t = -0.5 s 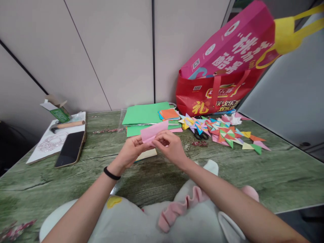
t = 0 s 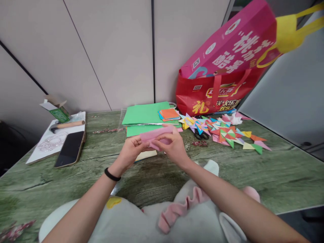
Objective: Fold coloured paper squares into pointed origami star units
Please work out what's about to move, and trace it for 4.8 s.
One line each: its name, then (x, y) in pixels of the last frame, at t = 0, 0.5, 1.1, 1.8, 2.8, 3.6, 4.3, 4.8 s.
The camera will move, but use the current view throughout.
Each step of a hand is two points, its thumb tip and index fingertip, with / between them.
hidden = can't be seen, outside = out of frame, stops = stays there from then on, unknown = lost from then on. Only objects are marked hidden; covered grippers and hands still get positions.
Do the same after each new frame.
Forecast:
pink origami paper square: (156, 136) (156, 133) (156, 134) (156, 134) (155, 134) (152, 137) (152, 138) (150, 134)
left hand: (152, 143)/(156, 139) (151, 142)/(154, 138) (152, 142)/(154, 138) (151, 142)/(153, 139) (150, 143)/(153, 138) (151, 148)/(155, 147) (152, 150)/(156, 147) (152, 145)/(155, 139)

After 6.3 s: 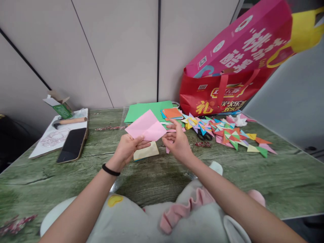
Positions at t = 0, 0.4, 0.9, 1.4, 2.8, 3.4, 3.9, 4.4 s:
pink origami paper square: (146, 127) (156, 144) (154, 154) stops
left hand: (149, 137)/(149, 133) (155, 147)/(154, 145) (153, 143)/(151, 149) (154, 144)/(151, 151) (156, 145)/(150, 154) (156, 145)/(152, 151) (156, 146)/(153, 150) (158, 149)/(153, 154)
right hand: (162, 138)/(168, 119) (163, 139)/(161, 128) (157, 145)/(154, 143) (156, 144)/(155, 143) (156, 146)/(159, 141) stops

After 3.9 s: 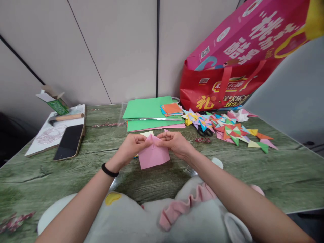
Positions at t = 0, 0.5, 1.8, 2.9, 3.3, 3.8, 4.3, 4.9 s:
left hand: (155, 143)/(152, 147) (157, 146)/(152, 151) (157, 147)/(153, 151) (157, 152)/(154, 157) (158, 153)/(153, 158) (159, 151)/(154, 156) (157, 148)/(155, 152) (157, 148)/(155, 151)

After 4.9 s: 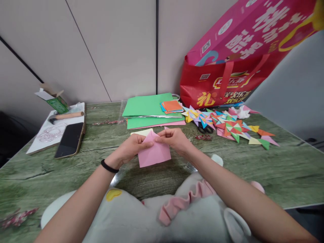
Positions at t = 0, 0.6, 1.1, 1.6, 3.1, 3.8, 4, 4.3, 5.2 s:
pink origami paper square: (154, 151) (154, 151) (154, 151) (154, 152) (153, 153) (151, 150) (151, 150) (150, 148) (148, 146)
left hand: (156, 145)/(155, 148) (156, 147)/(154, 148) (156, 146)/(155, 148) (157, 146)/(155, 148) (156, 148)/(152, 151) (153, 142)/(150, 146) (152, 142)/(150, 145) (152, 141)/(150, 145) (149, 139)/(147, 143)
right hand: (155, 140)/(156, 138) (154, 140)/(157, 139) (154, 141)/(157, 138) (154, 141)/(157, 138) (152, 137)/(155, 141) (154, 136)/(154, 139) (153, 138)/(155, 141) (153, 137)/(154, 140) (159, 133)/(156, 130)

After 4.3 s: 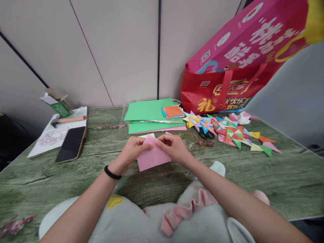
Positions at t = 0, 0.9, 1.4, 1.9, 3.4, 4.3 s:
pink origami paper square: (153, 154) (151, 151) (157, 161) (157, 163) (158, 141) (158, 127)
left hand: (154, 147)/(152, 151) (152, 145)/(150, 148) (159, 154)/(156, 160) (161, 156)/(156, 162) (155, 143)/(150, 129) (151, 138)/(151, 134)
right hand: (156, 142)/(156, 146) (162, 138)/(158, 135) (158, 143)/(155, 143) (157, 146)/(155, 148) (164, 135)/(163, 136) (162, 139)/(160, 138)

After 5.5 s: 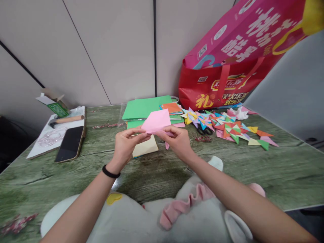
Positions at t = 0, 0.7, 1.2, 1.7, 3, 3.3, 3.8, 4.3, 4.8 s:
left hand: (148, 134)/(145, 132) (148, 134)/(147, 130) (149, 134)/(147, 130) (148, 134)/(147, 130) (151, 137)/(149, 130) (149, 135)/(149, 130) (151, 137)/(150, 131) (151, 139)/(151, 132) (153, 141)/(152, 135)
right hand: (157, 133)/(160, 135) (158, 133)/(160, 136) (159, 132)/(160, 137) (159, 132)/(160, 134) (157, 135)/(164, 120) (158, 135)/(163, 120) (157, 135)/(163, 122) (155, 139)/(161, 123) (155, 139)/(161, 123)

